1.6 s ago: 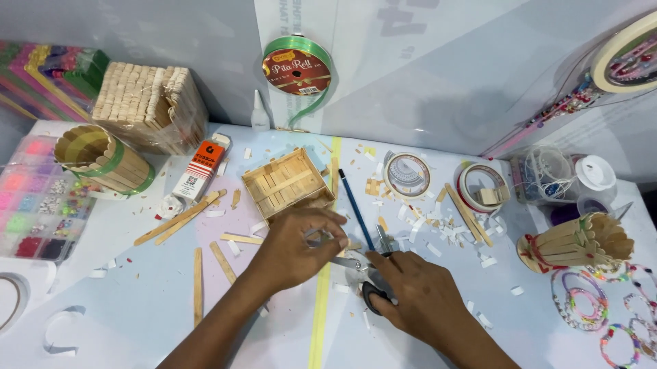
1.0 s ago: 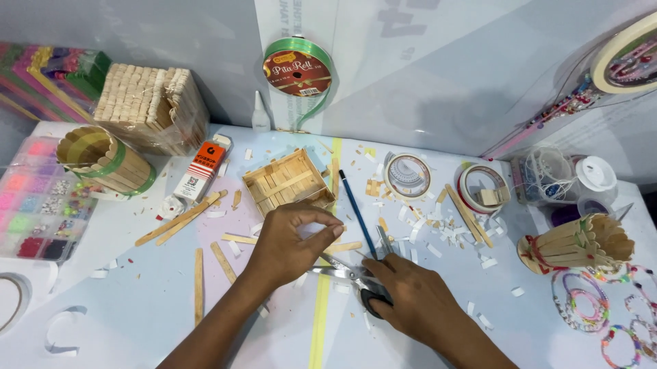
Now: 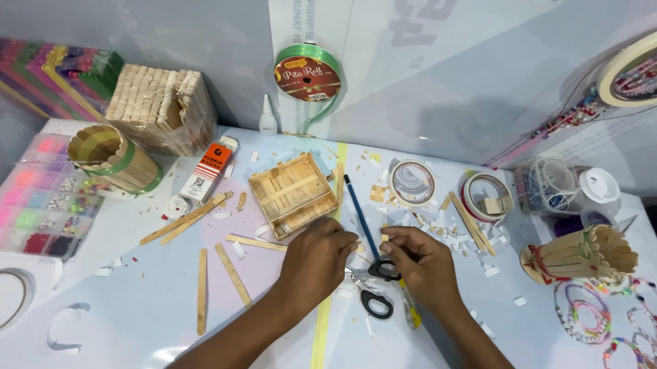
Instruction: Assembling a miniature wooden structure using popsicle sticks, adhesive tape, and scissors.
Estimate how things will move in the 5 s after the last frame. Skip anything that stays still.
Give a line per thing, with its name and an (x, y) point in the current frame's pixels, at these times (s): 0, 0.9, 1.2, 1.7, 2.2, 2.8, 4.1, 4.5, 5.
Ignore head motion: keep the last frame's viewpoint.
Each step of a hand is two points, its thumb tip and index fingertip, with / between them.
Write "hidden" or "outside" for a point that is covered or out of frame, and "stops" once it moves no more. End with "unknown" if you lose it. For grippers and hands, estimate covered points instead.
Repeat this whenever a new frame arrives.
popsicle-stick box: (294, 194) (297, 191) (299, 190) (285, 193) (286, 200) (313, 215) (319, 208) stops
small taped popsicle-stick piece: (385, 239) (394, 242) (391, 241) (389, 242) (362, 276) (378, 283) (347, 221) (332, 208) (336, 212)
left hand: (349, 246)/(356, 244) (297, 213)/(296, 197) (292, 202)/(292, 190) (301, 205)/(298, 177) (265, 182)/(271, 163) (281, 199)/(272, 185) (344, 228)/(349, 225) (332, 214)/(329, 209) (331, 220)/(325, 215)
right hand: (385, 247)/(382, 234) (395, 245)/(392, 237) (394, 246)/(392, 238) (390, 246)/(388, 240) (366, 278)/(362, 276) (379, 282)/(374, 282) (388, 234)/(384, 235) (417, 241)/(411, 236) (406, 259)/(415, 256)

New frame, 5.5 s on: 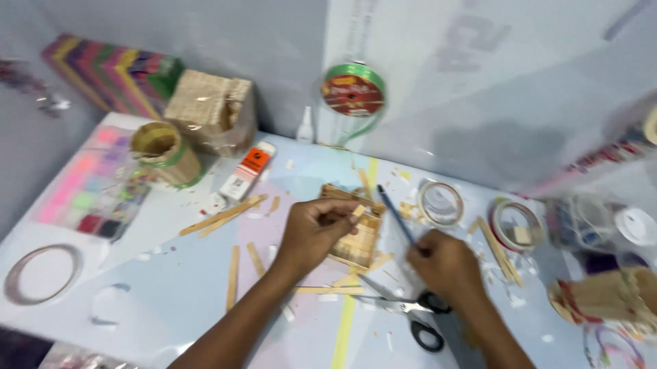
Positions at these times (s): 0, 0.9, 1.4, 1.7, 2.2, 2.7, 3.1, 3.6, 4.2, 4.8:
blue pencil: (401, 221) (257, 140) hidden hidden hidden hidden hidden hidden hidden hidden
yellow utility knife: (458, 318) (458, 318) (458, 318) (429, 290) (429, 257) (380, 243) (375, 218) (374, 233) stops
small taped popsicle-stick piece: (358, 212) (425, 224) (353, 208) (329, 205) (336, 215) (346, 223) (347, 224) (347, 218) (351, 226) (352, 225)
left hand: (357, 220)/(359, 204) (402, 247)/(400, 246) (351, 215)/(353, 199) (331, 212)/(331, 199) (338, 219)/(330, 215) (349, 228)/(343, 229) (348, 228)/(347, 218) (343, 220)/(333, 193) (348, 227)/(342, 206) (350, 229)/(338, 196)
right hand: (407, 251)/(420, 247) (288, 122)/(285, 103) (373, 184)/(369, 174) (409, 265)/(416, 257) (417, 241)/(421, 238) (355, 219)/(354, 227) (353, 219)/(353, 223) (364, 236)/(356, 206) (359, 237)/(353, 217) (368, 232)/(357, 209)

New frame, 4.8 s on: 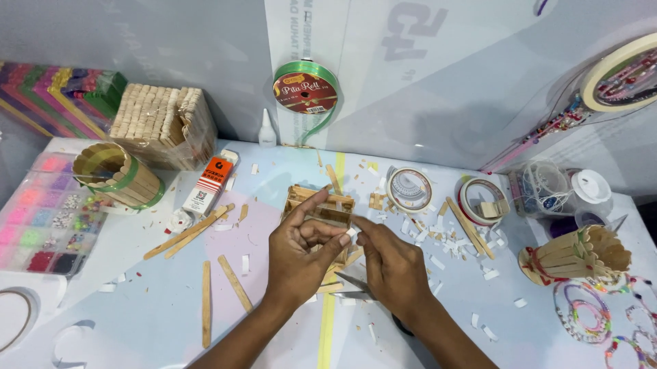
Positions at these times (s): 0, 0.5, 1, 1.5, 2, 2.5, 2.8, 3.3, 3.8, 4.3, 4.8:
yellow utility knife: (370, 242) (370, 243) (371, 240) (373, 240) (376, 237) (385, 247) (384, 250) (386, 244) (388, 250) (391, 251) (385, 244)
left hand: (348, 236)/(336, 204) (348, 236)/(339, 210) (344, 233)/(325, 196) (346, 236)/(335, 200) (345, 236)/(333, 201) (342, 235)/(328, 198) (341, 232)/(327, 198) (347, 234)/(323, 190) stops
right hand: (366, 240)/(355, 217) (361, 248)/(353, 223) (363, 246)/(358, 216) (364, 242)/(359, 213) (364, 237)/(365, 229) (364, 242)/(356, 235) (359, 247)/(352, 239) (370, 241)/(370, 231) (367, 238)/(364, 224) (370, 237)/(365, 228) (367, 240)/(365, 222)

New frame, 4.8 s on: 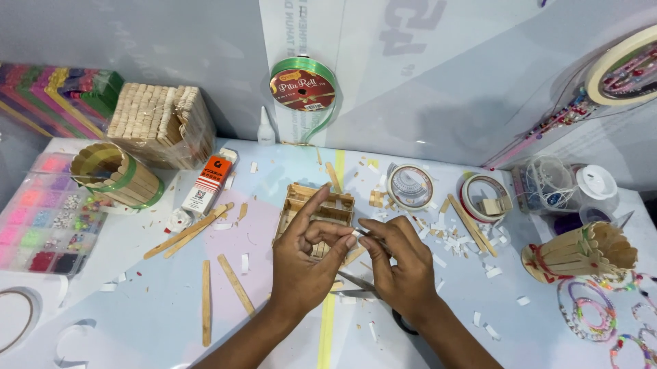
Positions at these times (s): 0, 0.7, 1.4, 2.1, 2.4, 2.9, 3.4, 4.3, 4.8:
yellow utility knife: (383, 244) (385, 244) (398, 246) (398, 246) (397, 246) (395, 250) (399, 262) (397, 267) (397, 269)
small taped popsicle-stick piece: (355, 236) (354, 234) (350, 240) (350, 244) (349, 243) (356, 242) (367, 251) stops
left hand: (356, 238)/(325, 187) (352, 238)/(354, 226) (349, 237)/(354, 226) (347, 235)/(351, 236) (347, 233)/(351, 235) (354, 237)/(356, 236) (364, 250)/(364, 242) (365, 251)/(370, 244) (365, 251)/(370, 246)
right hand: (366, 239)/(363, 221) (370, 242)/(363, 239) (374, 245)/(364, 230) (370, 249)/(358, 245) (370, 248)/(355, 245) (379, 249)/(378, 248) (378, 258)/(373, 249) stops

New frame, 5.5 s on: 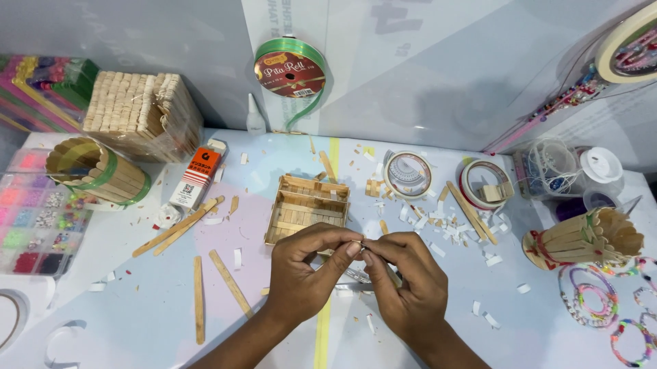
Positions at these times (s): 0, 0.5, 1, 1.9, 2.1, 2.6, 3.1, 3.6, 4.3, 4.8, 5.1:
yellow utility knife: (390, 266) (392, 271) (394, 272) (395, 274) (396, 271) (409, 257) (415, 251) (412, 267) (419, 272) (418, 258) (421, 261)
small taped popsicle-stick piece: (362, 245) (362, 242) (360, 242) (360, 243) (363, 247) (364, 260) (359, 257) (365, 268) (364, 261) (372, 245) (399, 226)
left hand: (359, 246)/(363, 239) (359, 245)/(362, 235) (357, 247)/(359, 228) (358, 247)/(359, 230) (357, 247)/(365, 238) (351, 242)/(356, 247) (359, 253)/(354, 252) (365, 260)/(361, 259) (363, 259)/(360, 255) (351, 241)/(347, 240) (364, 260)/(363, 256)
right hand: (366, 255)/(368, 240) (367, 253)/(367, 241) (369, 253)/(369, 238) (369, 253)/(368, 240) (372, 253)/(369, 243) (383, 238)/(380, 228) (388, 232)/(385, 229) (372, 266)/(364, 249) (368, 260)/(366, 255) (386, 248)/(387, 240) (411, 229)/(410, 233)

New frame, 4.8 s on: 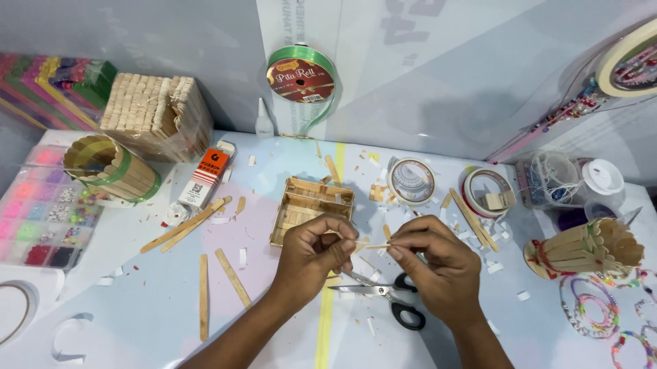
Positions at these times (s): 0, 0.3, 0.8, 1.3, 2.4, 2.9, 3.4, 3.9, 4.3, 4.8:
small taped popsicle-stick piece: (376, 247) (403, 229) (389, 222) (355, 224) (290, 209) stops
left hand: (355, 242)/(351, 242) (368, 261)/(367, 258) (322, 228)/(335, 214) (282, 195)/(296, 171) (283, 204)/(294, 182) (283, 209)/(294, 183) (285, 212)/(294, 185) stops
right hand: (390, 249)/(391, 241) (414, 232)/(413, 236) (402, 227)/(399, 223) (366, 230)/(363, 224) (297, 212)/(294, 212) (296, 212)/(294, 213) (296, 212)/(295, 212) (297, 214)/(294, 214) (297, 216)/(296, 220) (298, 218)/(295, 222)

